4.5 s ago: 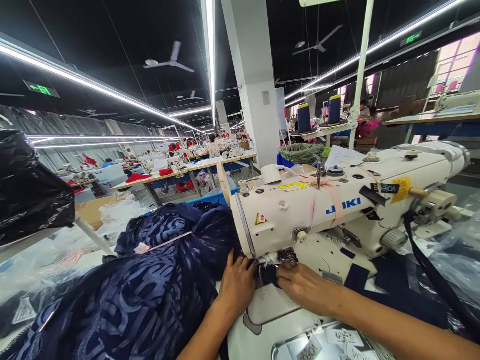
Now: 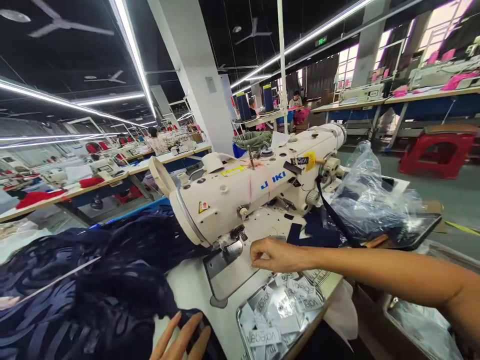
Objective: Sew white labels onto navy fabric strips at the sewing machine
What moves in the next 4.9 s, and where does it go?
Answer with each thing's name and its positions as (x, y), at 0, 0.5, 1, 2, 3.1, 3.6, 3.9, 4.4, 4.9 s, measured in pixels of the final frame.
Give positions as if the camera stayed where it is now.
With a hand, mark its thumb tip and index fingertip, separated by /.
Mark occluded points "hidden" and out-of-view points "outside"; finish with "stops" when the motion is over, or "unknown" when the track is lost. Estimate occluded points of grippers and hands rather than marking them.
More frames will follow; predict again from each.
navy fabric strip: hidden (238, 276) (219, 277) (212, 289) (213, 287) (212, 264) (212, 253) (226, 266) (226, 277)
white label: hidden hidden (237, 254) (218, 278) (219, 294) hidden hidden hidden hidden
right hand: (253, 267)/(254, 269) (266, 298)/(275, 301) (248, 259)/(246, 270) (217, 280)/(223, 280) (220, 284)/(228, 282) (241, 256)/(241, 257) (248, 209)/(238, 210) (262, 223)/(263, 226) (247, 259)/(247, 262)

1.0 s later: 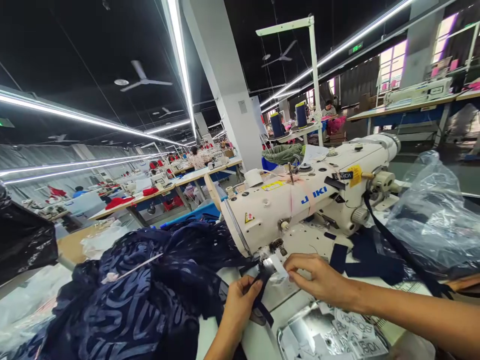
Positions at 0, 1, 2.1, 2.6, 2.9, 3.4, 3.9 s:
navy fabric strip: (260, 285) (255, 295) (256, 294) (254, 271) (252, 261) (265, 277) (266, 288)
white label: (278, 265) (260, 286) (262, 302) hidden hidden hidden hidden
left hand: (265, 281)/(258, 295) (265, 293)/(260, 307) (270, 299)/(265, 306) unknown
right hand: (291, 272)/(289, 283) (260, 287)/(265, 289) (262, 293)/(270, 292) (280, 268)/(280, 270) (285, 221)/(274, 221) (301, 238)/(302, 241) (286, 273)/(286, 277)

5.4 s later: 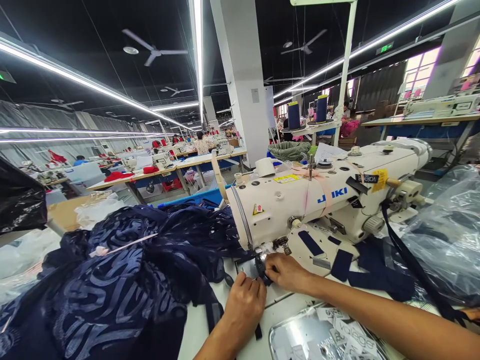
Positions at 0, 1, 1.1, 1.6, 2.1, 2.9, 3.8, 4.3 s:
navy fabric strip: (261, 274) (261, 272) (261, 271) (262, 267) (262, 266) (262, 264) (253, 266) (255, 263)
left hand: (257, 286)/(262, 288) (260, 294)/(265, 303) (262, 288)/(268, 297) (261, 285)/(271, 286) (259, 287)/(272, 284) (262, 276)/(271, 277) (233, 273)/(249, 265) (255, 272)/(261, 274)
right hand: (269, 272)/(271, 279) (275, 279)/(267, 281) (276, 273)/(267, 276) (276, 269)/(266, 272) (278, 267)/(265, 268) (275, 263)/(264, 266) (273, 282)/(263, 273) (273, 275)/(261, 272)

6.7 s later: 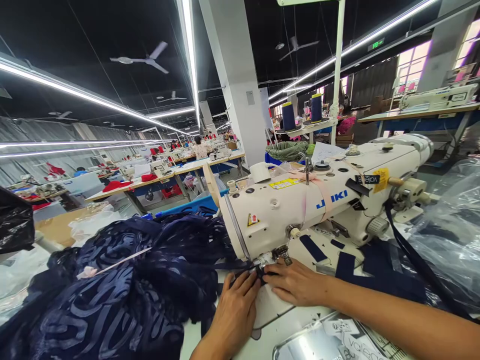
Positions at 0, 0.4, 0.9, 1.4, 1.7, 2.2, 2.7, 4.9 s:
small navy fabric tab: (262, 273) (264, 275) (266, 276) (266, 275) (267, 276) (267, 275) (264, 276) (272, 272)
left hand: (248, 300)/(264, 282) (244, 291)/(261, 277) (243, 281)/(247, 272) (245, 279)/(251, 274) (247, 278)/(255, 271) (245, 277)/(255, 270) (246, 271)/(252, 271) (245, 271)/(252, 273)
right hand: (274, 289)/(264, 283) (272, 290)/(264, 276) (276, 286)/(274, 273) (288, 278)/(282, 285) (291, 283)/(284, 290) (289, 286)/(281, 291) (285, 289)/(277, 294) (286, 276)/(280, 274)

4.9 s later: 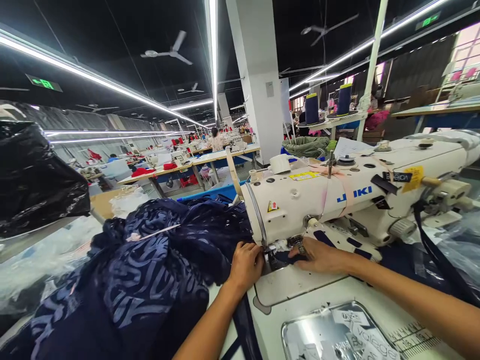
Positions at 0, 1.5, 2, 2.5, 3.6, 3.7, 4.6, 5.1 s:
navy fabric strip: hidden (245, 345) (245, 345) (245, 345) (276, 290) (273, 295) (266, 292) (265, 290)
right hand: (297, 263)/(291, 261) (308, 291)/(298, 289) (309, 292)/(301, 293) (308, 284)/(300, 288) outside outside outside unknown

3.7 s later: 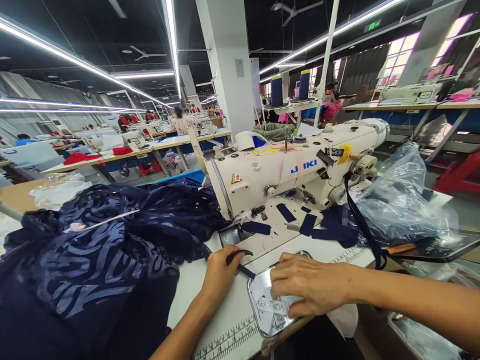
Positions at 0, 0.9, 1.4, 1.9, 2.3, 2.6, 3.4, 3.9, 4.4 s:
navy fabric strip: (239, 260) (231, 258) (231, 257) (233, 257) (233, 257) (233, 257) (235, 259) (227, 261) (233, 261)
white label: hidden hidden hidden hidden hidden hidden (271, 268) (233, 263) (235, 255)
left hand: (243, 253)/(244, 256) (241, 252)/(236, 261) (239, 252)/(230, 264) (238, 253)/(230, 264) (239, 253)/(232, 263) (240, 252)/(234, 263) (242, 255)/(238, 263) (235, 256)/(232, 270) (238, 258)/(235, 266)

